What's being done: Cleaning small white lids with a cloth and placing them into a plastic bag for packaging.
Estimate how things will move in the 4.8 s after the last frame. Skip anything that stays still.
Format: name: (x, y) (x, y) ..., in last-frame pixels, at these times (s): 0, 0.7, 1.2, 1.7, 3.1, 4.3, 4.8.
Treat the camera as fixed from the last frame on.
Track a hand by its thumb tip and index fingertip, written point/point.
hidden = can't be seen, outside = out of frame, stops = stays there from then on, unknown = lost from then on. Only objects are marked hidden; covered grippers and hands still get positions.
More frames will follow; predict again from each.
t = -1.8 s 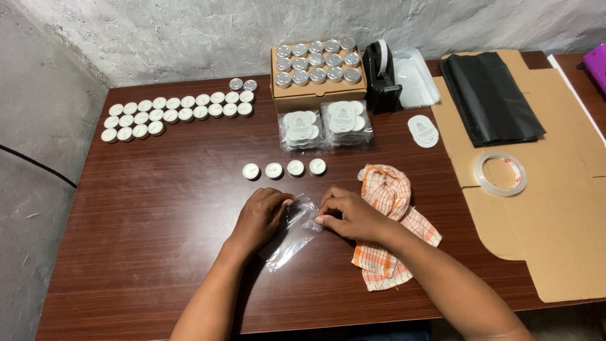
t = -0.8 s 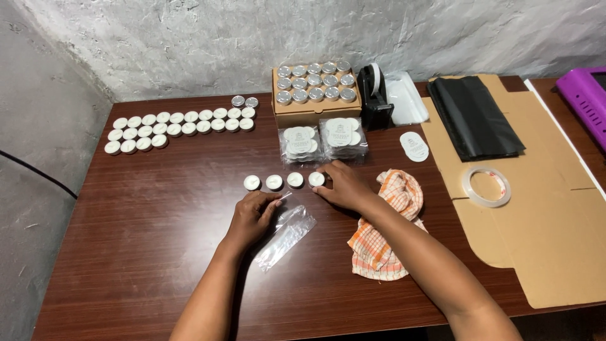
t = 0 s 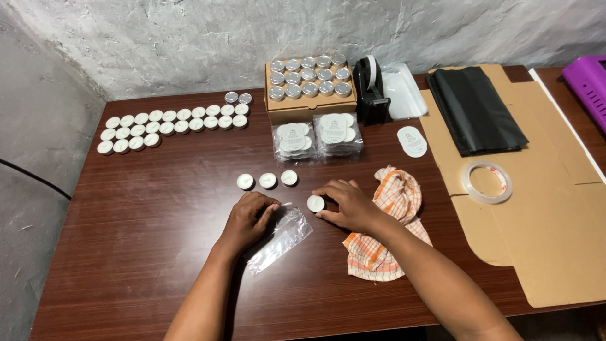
clear plastic bag: (278, 237) (282, 241) (283, 241) (282, 243) (251, 233) (281, 241) (282, 242)
white tealight candle: (315, 203) (310, 214) (309, 220) (300, 236) stops
white tealight candle: (289, 178) (289, 178) (289, 178) (289, 178) (284, 179) (301, 217) (290, 222)
left hand: (277, 205)/(278, 203) (281, 207)/(281, 205) (283, 207)/(283, 206) (284, 207)/(284, 207) (250, 199)/(251, 198) (286, 208)/(286, 206) (289, 209)/(288, 208)
right hand: (318, 215)/(315, 195) (313, 226)/(310, 205) (317, 231)/(306, 202) (315, 228)/(299, 202) (289, 191)/(292, 169) (311, 226)/(306, 206) (309, 238)/(304, 202)

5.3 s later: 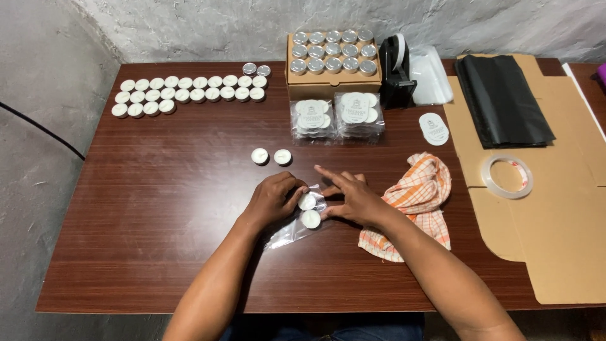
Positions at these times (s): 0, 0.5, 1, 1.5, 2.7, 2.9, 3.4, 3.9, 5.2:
clear plastic bag: (296, 221) (296, 220) (295, 221) (275, 216) (265, 214) (266, 214) (287, 215) (300, 218) (304, 218)
white tealight candle: (311, 219) (308, 220) (265, 220) stops
white tealight candle: (282, 156) (282, 156) (282, 156) (282, 156) (282, 157) (284, 158) (328, 191) (332, 201) (326, 209)
left hand: (305, 188)/(304, 187) (306, 189)/(304, 188) (305, 190)/(304, 189) (278, 183)/(278, 182) (264, 180)/(265, 182) (268, 179)/(268, 180) (289, 181)/(289, 181) (307, 185)/(306, 184) (307, 185)/(305, 184)
right hand: (321, 219)/(319, 169) (317, 222)/(316, 168) (322, 219)/(316, 174) (341, 180)/(341, 177) (283, 170)/(285, 148) (284, 170)/(287, 151) (331, 203)/(329, 181) (335, 213)/(331, 192) (330, 227)/(327, 185)

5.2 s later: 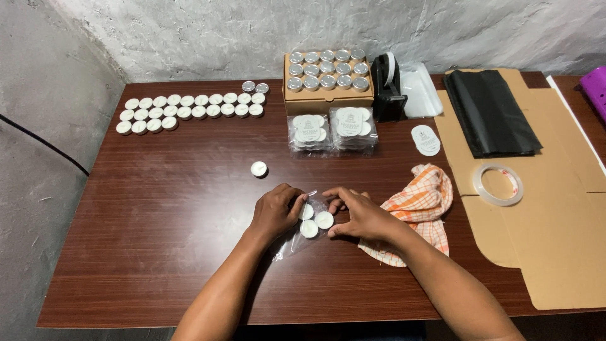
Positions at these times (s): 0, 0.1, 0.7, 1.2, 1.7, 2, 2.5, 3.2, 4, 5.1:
clear plastic bag: (302, 229) (302, 230) (301, 231) (301, 230) (301, 230) (300, 231) (291, 230) (254, 227) (250, 224) (290, 230)
white tealight candle: (309, 228) (309, 228) (302, 232) (302, 233) (275, 229) stops
white tealight candle: (259, 169) (259, 169) (259, 169) (259, 169) (259, 169) (259, 169) (259, 169) (259, 169) (265, 171) (336, 196)
left hand: (304, 196)/(303, 196) (304, 197)/(303, 196) (305, 197)/(303, 197) (304, 198)/(304, 197) (304, 197)/(303, 197) (303, 197)/(302, 197) (295, 200)/(295, 200) (246, 192)/(247, 193) (238, 199)/(238, 201) (293, 197)/(292, 196)
right hand: (328, 237)/(324, 197) (328, 237)/(324, 197) (331, 234)/(321, 183) (321, 231)/(320, 172) (320, 233)/(315, 174) (320, 231)/(313, 176) (327, 212)/(319, 191) (295, 183)/(292, 172) (269, 183)/(268, 164) (337, 209)/(336, 188)

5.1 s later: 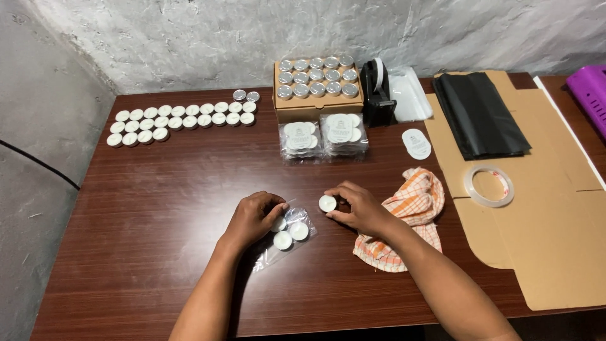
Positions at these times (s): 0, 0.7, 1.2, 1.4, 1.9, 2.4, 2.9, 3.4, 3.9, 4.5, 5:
white tealight candle: (328, 203) (325, 216) (321, 216) (317, 213) (327, 214) (314, 217) (311, 216) (302, 217) (295, 222) stops
left hand: (284, 205)/(284, 204) (296, 206)/(295, 203) (296, 206)/(297, 203) (297, 206)/(297, 203) (295, 206)/(296, 204) (295, 206)/(296, 203) (290, 240)/(286, 204) (293, 258)/(281, 217) (293, 257)/(282, 217) (289, 260)/(279, 218) (283, 262)/(275, 221)
right hand: (330, 215)/(328, 194) (328, 226)/(323, 207) (324, 228)/(320, 208) (319, 226)/(317, 205) (332, 226)/(327, 206) (317, 228)/(313, 208) (322, 229)/(322, 216) (316, 235)/(315, 218) (313, 242)/(312, 222) (311, 242)/(307, 224) (312, 242)/(308, 226)

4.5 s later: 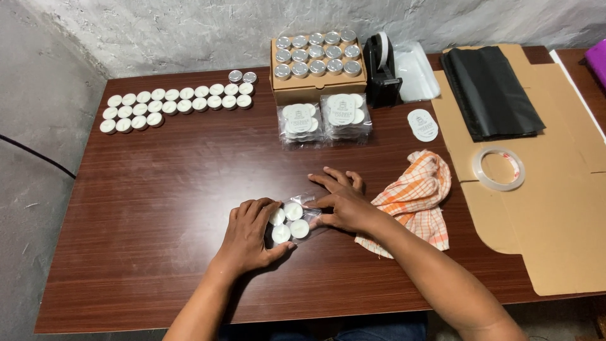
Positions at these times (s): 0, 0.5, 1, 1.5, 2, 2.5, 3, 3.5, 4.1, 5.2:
clear plastic bag: (292, 222) (291, 223) (291, 224) (291, 224) (291, 225) (291, 225) (291, 226) (289, 225) (298, 215) (319, 213)
white tealight candle: (280, 234) (280, 235) (277, 235) (277, 237) (275, 236) (276, 236) (276, 240) (283, 245) (304, 234) (327, 230)
white tealight candle: (276, 217) (276, 217) (274, 217) (274, 219) (272, 219) (272, 219) (271, 221) (270, 230) (286, 234) (308, 233)
white tealight candle: (299, 228) (298, 230) (296, 231) (296, 233) (293, 232) (294, 232) (294, 234) (297, 230) (306, 215) (326, 212)
white tealight candle: (294, 211) (294, 212) (291, 213) (292, 214) (289, 214) (290, 214) (288, 215) (283, 217) (287, 214) (309, 214)
left hand: (291, 247)/(279, 204) (284, 248)/(275, 207) (281, 249)/(272, 206) (284, 254)/(273, 207) (285, 254)/(274, 208) (286, 253)/(275, 207) (277, 241)/(272, 209) (278, 242)/(271, 207) (303, 239)/(281, 194) (311, 207)/(294, 170)
right hand: (312, 228)/(308, 210) (313, 228)/(309, 212) (310, 231)/(307, 214) (309, 232)/(305, 212) (305, 237)/(309, 213) (305, 235)/(304, 212) (318, 222)/(320, 207) (396, 148)/(394, 147) (420, 124)/(438, 118) (426, 127)/(434, 122)

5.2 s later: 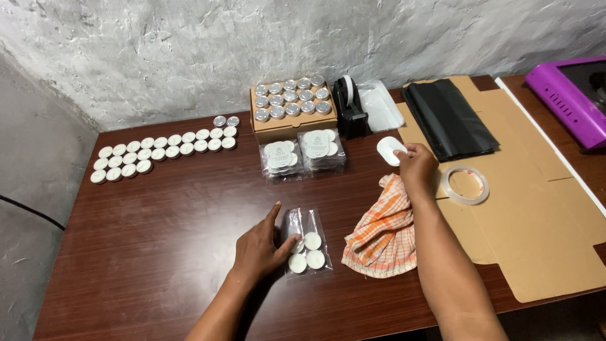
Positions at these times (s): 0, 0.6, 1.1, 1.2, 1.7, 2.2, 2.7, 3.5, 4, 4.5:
white oval paper label: (393, 150) (401, 140) (393, 146) (385, 148) (362, 164) (321, 185) (306, 198) (305, 218) (305, 224) (304, 228)
left hand: (297, 237)/(279, 203) (283, 222)/(286, 210) (275, 223)/(285, 212) (275, 222)/(285, 212) (278, 222)/(282, 211) (279, 221)/(282, 212) (279, 221)/(282, 213) (281, 219)/(284, 212) (282, 219)/(284, 211) (294, 228)/(284, 210)
right hand: (396, 153)/(403, 148) (407, 147)/(417, 128) (398, 151)/(405, 125) (391, 153)/(396, 125) (372, 167)/(373, 147) (334, 183)/(331, 170) (318, 192)/(314, 180) (312, 203)/(304, 200) (304, 213)/(300, 202) (305, 218)/(301, 209)

